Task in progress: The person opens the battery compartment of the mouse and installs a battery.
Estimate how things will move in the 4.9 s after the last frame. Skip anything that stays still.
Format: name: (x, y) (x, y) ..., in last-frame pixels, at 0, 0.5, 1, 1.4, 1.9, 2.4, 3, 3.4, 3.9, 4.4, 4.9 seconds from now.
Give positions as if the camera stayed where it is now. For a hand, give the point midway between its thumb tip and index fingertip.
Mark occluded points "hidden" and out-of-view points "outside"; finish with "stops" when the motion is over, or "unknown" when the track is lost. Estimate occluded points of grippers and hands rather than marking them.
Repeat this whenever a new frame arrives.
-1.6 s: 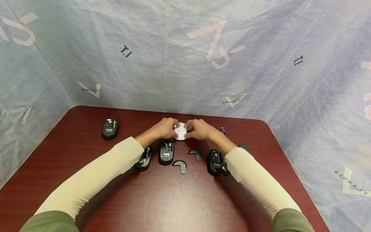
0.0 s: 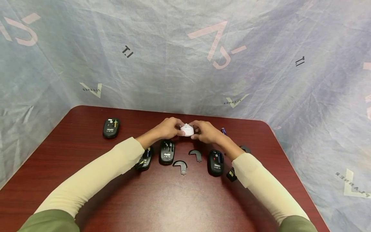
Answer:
white computer mouse: (187, 130) (186, 124) (186, 131) (184, 138) stops
white battery cover: hidden hidden (186, 123) (185, 128) (184, 132) (184, 127) (191, 118) (205, 127) (206, 139) stops
right hand: (190, 131) (190, 125) (189, 126) (187, 131) (186, 134) (185, 130) (194, 120) (207, 127) (209, 139) (221, 129) (222, 129)

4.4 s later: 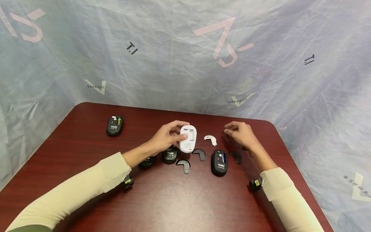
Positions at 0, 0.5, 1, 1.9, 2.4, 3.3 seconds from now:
blue AA battery: hidden (227, 130) (224, 131) (200, 129) (193, 134) (190, 135)
right hand: (225, 129) (226, 129) (223, 129) (201, 125) (194, 132) (191, 128)

